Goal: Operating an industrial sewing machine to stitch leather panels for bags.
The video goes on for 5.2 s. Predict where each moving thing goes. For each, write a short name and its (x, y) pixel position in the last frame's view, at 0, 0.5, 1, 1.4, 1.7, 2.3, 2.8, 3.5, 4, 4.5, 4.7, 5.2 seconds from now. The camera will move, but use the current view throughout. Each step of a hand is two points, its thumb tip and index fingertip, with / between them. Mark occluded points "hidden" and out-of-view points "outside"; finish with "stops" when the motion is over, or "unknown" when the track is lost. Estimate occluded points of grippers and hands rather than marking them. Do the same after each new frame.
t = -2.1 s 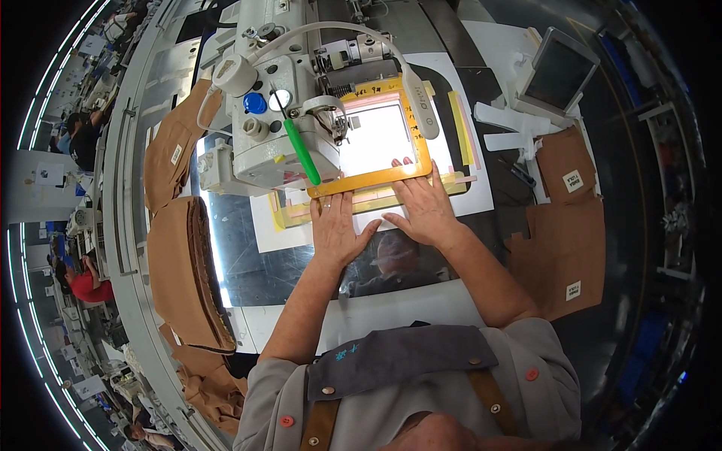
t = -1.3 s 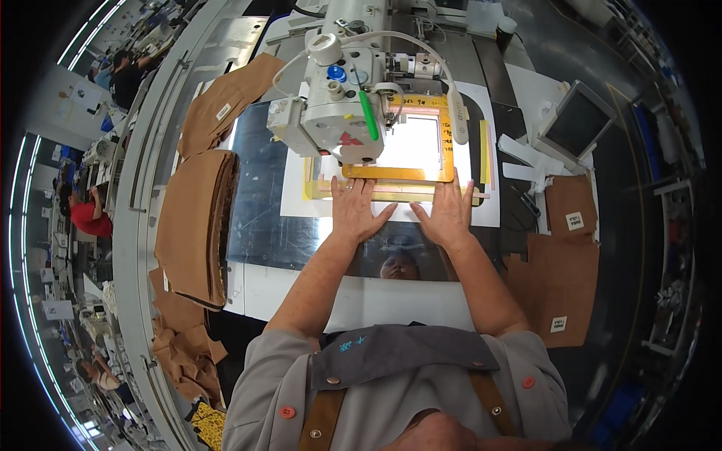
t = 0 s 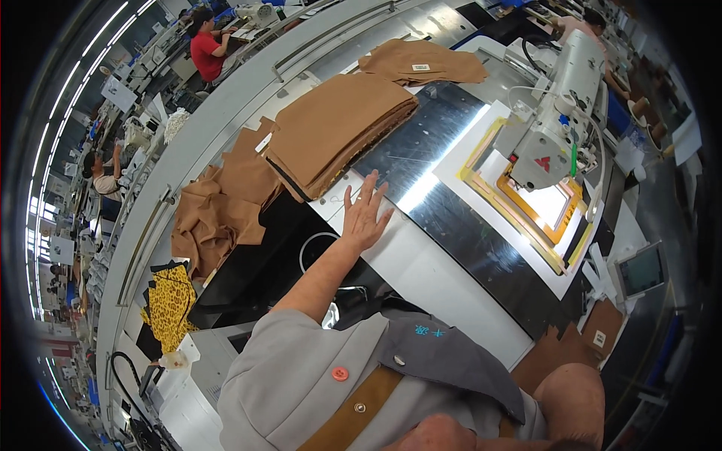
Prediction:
large brown fabric panel: (333, 126) (333, 119) (341, 121) (363, 127) (460, 238) (482, 284) (494, 284) (500, 276) (494, 263) (511, 233) (527, 219) (549, 216)
left hand: (393, 208)/(388, 183) (371, 121)/(366, 120) (378, 114)/(377, 111) (416, 140)/(418, 142) (452, 290)/(462, 284) (464, 238)/(473, 218) (469, 237)/(468, 228) (480, 206)/(480, 189) (474, 191)/(466, 188) (482, 162)/(481, 153) (472, 155)/(472, 146) (455, 157)/(455, 148)

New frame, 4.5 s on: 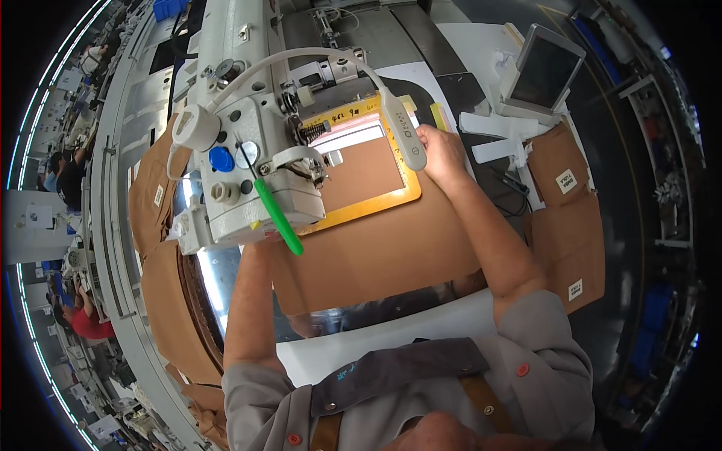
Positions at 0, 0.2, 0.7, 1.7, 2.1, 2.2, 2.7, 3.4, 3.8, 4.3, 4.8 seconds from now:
large brown fabric panel: (370, 225) (367, 191) (381, 165) (354, 167) stops
left hand: (277, 199)/(268, 192) (264, 207)/(256, 199) (257, 230)/(249, 222) (313, 260)/(286, 235) (317, 256)/(286, 231) (315, 255)/(284, 232) (312, 255)/(281, 232) (296, 260)/(277, 236) (291, 257)/(275, 237) (290, 258)/(275, 242) (284, 257)/(273, 243)
right hand: (408, 137)/(415, 140) (402, 105)/(408, 108) (413, 91)/(417, 82) (448, 213)/(455, 181) (447, 213)/(451, 181) (447, 212)/(450, 181) (447, 213)/(451, 180) (433, 217)/(437, 186) (433, 219)/(437, 188) (435, 217)/(439, 186) (436, 226)/(436, 208)

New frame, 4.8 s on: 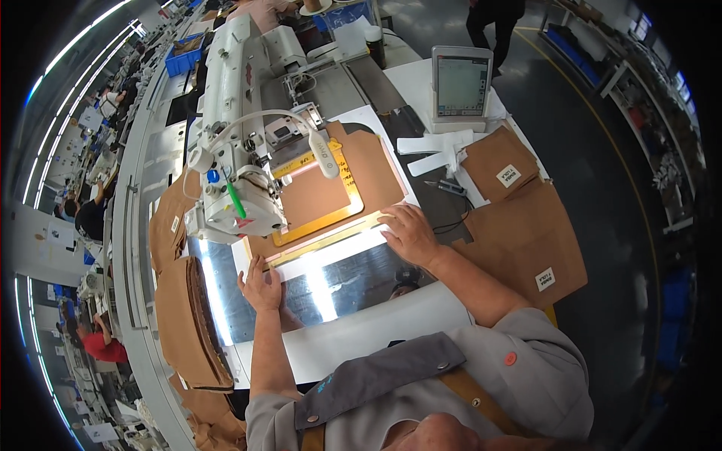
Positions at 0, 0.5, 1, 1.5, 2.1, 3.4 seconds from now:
small brown pocket piece with logo label: (499, 165) (499, 165) (499, 165) (504, 161) (505, 167) (344, 217)
left hand: (271, 270)/(262, 259) (270, 272)/(261, 259) (268, 273)/(261, 261) (266, 274)/(258, 261) (267, 273)/(260, 260) (323, 256)/(333, 262)
right hand: (385, 232)/(381, 216) (422, 170)/(431, 165) (428, 173)/(430, 168) (478, 169)/(480, 160) (477, 168)/(477, 156) (320, 199)/(323, 195)

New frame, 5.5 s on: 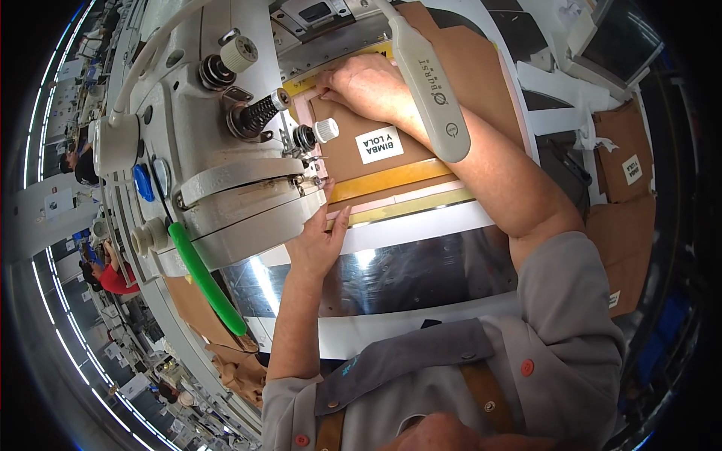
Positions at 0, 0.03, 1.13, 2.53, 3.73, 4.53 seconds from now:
left hand: (347, 208)/(332, 180) (346, 208)/(331, 181) (347, 205)/(333, 177) (355, 203)/(333, 180) (333, 180)/(315, 172) (364, 197)/(332, 176)
right hand: (326, 96)/(324, 86) (326, 95)/(323, 86) (330, 111)/(321, 103) (331, 155)/(336, 118) (331, 157)/(323, 112) (334, 155)/(326, 115)

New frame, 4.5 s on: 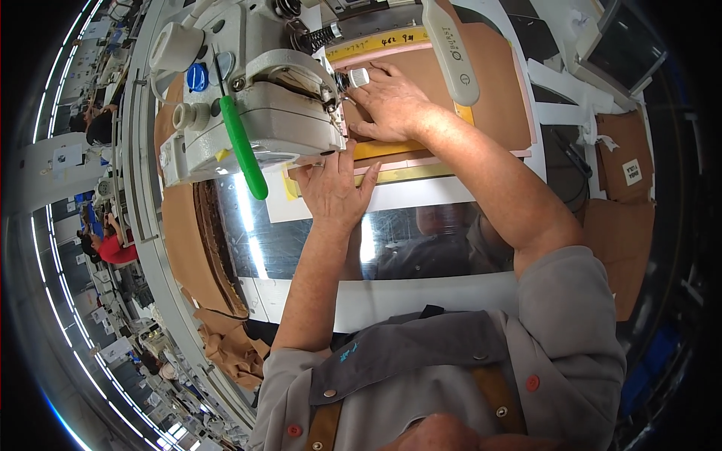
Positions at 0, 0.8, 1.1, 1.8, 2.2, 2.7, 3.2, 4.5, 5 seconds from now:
small brown pocket piece with logo label: (395, 101) (402, 98) (406, 98) (402, 91) (402, 91) (405, 109) (407, 130) (406, 169) (406, 170)
left hand: (376, 163)/(349, 140) (392, 169)/(360, 140) (396, 168)/(361, 139) (397, 163)/(361, 133) (398, 167)/(360, 133) (400, 188)/(365, 154) (402, 216)/(370, 180) (374, 187)/(374, 171) (393, 177)/(379, 143)
right hand: (353, 122)/(349, 86) (360, 131)/(359, 89) (358, 122)/(372, 101) (354, 120)/(364, 92) (356, 108)/(364, 94) (365, 122)/(358, 96) (370, 140)/(354, 109) (386, 181)/(370, 152) (421, 169)/(423, 131)

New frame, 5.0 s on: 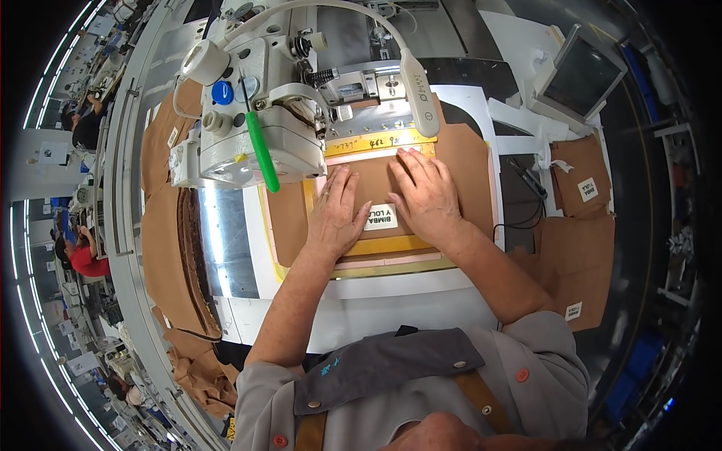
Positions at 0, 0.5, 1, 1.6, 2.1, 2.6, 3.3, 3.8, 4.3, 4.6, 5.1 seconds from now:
left hand: (366, 204)/(355, 174) (365, 206)/(344, 172) (353, 204)/(339, 173) (349, 203)/(340, 172) (378, 199)/(377, 164) (394, 200)/(398, 168) (396, 204)/(389, 166) (361, 211)/(346, 176) (350, 207)/(340, 179) (347, 203)/(334, 177) (333, 205)/(319, 181)
right hand: (391, 198)/(395, 163) (378, 171)/(377, 157) (361, 194)/(355, 166) (411, 183)/(408, 160) (401, 182)/(403, 162) (414, 187)/(416, 158) (415, 190)/(419, 158) (397, 202)/(400, 166) (387, 200)/(388, 163) (385, 200)/(386, 162) (375, 198)/(377, 163)

